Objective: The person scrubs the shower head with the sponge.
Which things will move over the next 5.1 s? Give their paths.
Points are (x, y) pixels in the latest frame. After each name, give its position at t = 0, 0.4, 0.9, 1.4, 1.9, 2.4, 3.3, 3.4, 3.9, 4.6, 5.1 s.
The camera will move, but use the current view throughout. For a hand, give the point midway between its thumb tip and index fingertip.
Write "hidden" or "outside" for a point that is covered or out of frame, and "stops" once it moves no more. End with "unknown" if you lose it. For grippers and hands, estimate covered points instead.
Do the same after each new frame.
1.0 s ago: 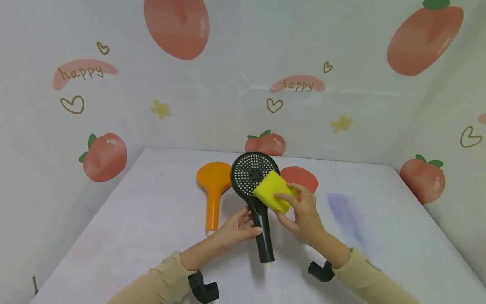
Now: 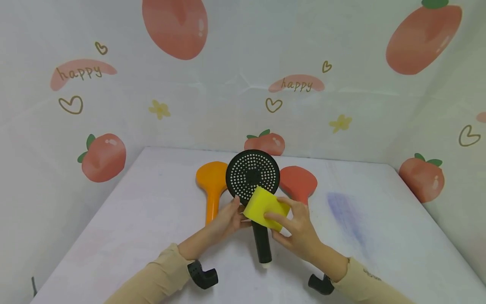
black shower head: (254, 183) (270, 181) (266, 175) (264, 177) (263, 180) (260, 201) (257, 192) (257, 194) (256, 191) stops
yellow sponge: (266, 208) (266, 204) (266, 199) (264, 202) (263, 204) (277, 192) (269, 214) (269, 223) (275, 208) (277, 216) (267, 213)
right hand: (267, 223) (266, 218) (266, 213) (265, 216) (266, 219) (276, 207) (272, 229) (272, 235) (278, 221) (282, 230) (271, 230)

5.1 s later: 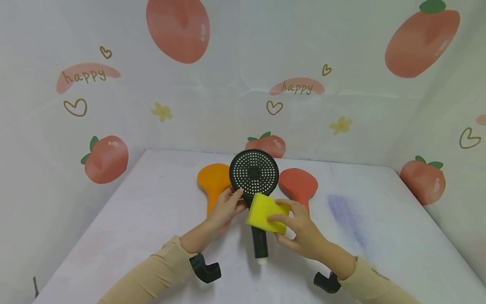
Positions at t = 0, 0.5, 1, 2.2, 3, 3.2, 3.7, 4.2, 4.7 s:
yellow sponge: (267, 214) (263, 222) (269, 234) (271, 210) (273, 212) (270, 212) (268, 217) (269, 218) (274, 217)
left hand: (241, 189) (241, 190) (236, 188) (234, 186) (239, 187) (240, 189) (251, 197) stops
right hand: (271, 230) (266, 239) (274, 247) (276, 227) (276, 226) (275, 227) (273, 231) (275, 233) (281, 231)

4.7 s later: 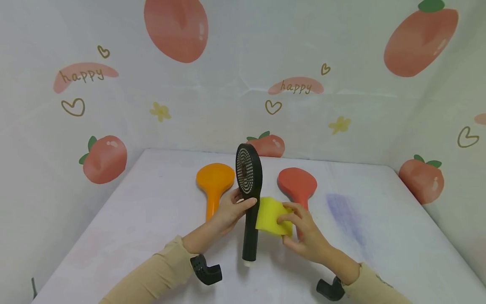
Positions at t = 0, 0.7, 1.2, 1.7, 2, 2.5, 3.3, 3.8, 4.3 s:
yellow sponge: (273, 216) (276, 213) (273, 215) (271, 204) (266, 213) (264, 231) (261, 245) (274, 197) (267, 240)
left hand: (251, 194) (252, 196) (251, 195) (252, 199) (250, 197) (246, 192) (241, 189) (244, 191) (239, 189)
right hand: (280, 231) (282, 227) (278, 230) (270, 219) (267, 228) (265, 242) (266, 257) (275, 214) (273, 250)

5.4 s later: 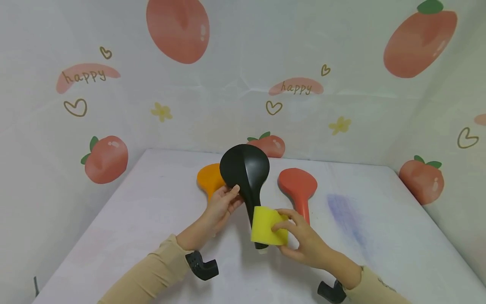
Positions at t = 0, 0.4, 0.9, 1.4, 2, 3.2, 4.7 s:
black shower head: (248, 186) (253, 186) (246, 177) (231, 164) (231, 164) (249, 177) (261, 187)
yellow sponge: (269, 225) (275, 201) (273, 224) (281, 222) (284, 213) (306, 198) (311, 201)
left hand: (237, 185) (242, 188) (234, 181) (223, 171) (223, 172) (239, 181) (247, 189)
right hand: (274, 240) (277, 214) (275, 235) (281, 232) (280, 220) (306, 202) (313, 203)

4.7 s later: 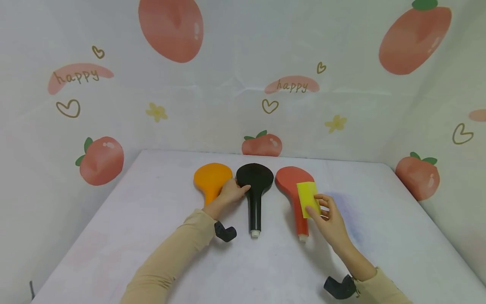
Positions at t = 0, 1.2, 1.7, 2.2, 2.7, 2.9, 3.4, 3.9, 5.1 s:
black shower head: (255, 188) (240, 180) stops
yellow sponge: (308, 199) (326, 194) (332, 194) (333, 192) (323, 185) (313, 181) (273, 198) (288, 185) (301, 171)
coral red shower head: (293, 188) (293, 188) (294, 193) (298, 189) (281, 188) (273, 191) (269, 175) (264, 199) (267, 202)
left hand: (244, 188) (295, 202) (299, 212) (299, 211) (279, 214) (271, 219) (267, 225) (264, 228) (265, 232)
right hand: (310, 201) (330, 197) (336, 198) (337, 195) (325, 190) (315, 190) (274, 214) (289, 199) (299, 184)

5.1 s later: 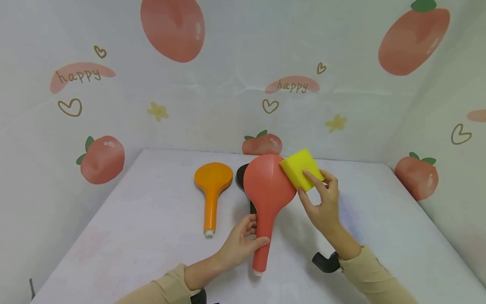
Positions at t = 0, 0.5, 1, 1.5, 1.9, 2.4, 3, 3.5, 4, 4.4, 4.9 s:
yellow sponge: (301, 170) (282, 184) (295, 163) (299, 156) (279, 160) (252, 189) (280, 169) (257, 199) (285, 176) (265, 200) (296, 172)
coral red shower head: (268, 198) (267, 201) (271, 200) (271, 201) (272, 203) (276, 194) (271, 202) (273, 186) (265, 202) (263, 179) (264, 201)
left hand: (265, 230) (266, 230) (267, 233) (267, 233) (268, 235) (268, 234) (267, 233) (265, 231) (263, 229) (259, 222) (262, 225)
right hand: (299, 182) (284, 198) (295, 176) (298, 167) (278, 174) (256, 203) (280, 185) (259, 214) (285, 189) (269, 216) (299, 186)

